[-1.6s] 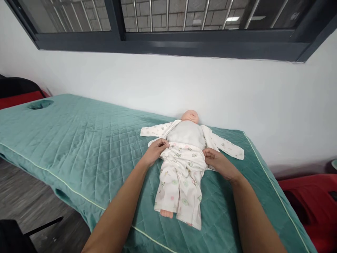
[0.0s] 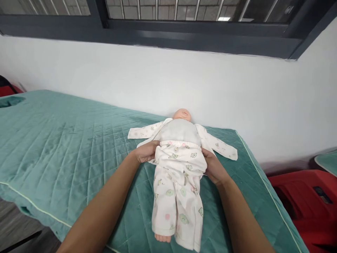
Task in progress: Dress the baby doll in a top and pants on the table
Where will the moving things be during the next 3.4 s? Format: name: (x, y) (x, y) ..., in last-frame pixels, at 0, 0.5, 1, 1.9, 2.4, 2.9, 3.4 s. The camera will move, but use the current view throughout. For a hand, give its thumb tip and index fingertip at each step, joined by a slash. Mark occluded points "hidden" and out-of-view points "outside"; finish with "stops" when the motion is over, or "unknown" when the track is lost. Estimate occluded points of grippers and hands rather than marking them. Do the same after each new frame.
left hand: (166, 153)/(167, 150) (165, 156)/(167, 151) (163, 155)/(167, 151) (168, 153)/(172, 153) (170, 148)/(171, 151) (166, 150)/(169, 150) (160, 144)/(162, 143)

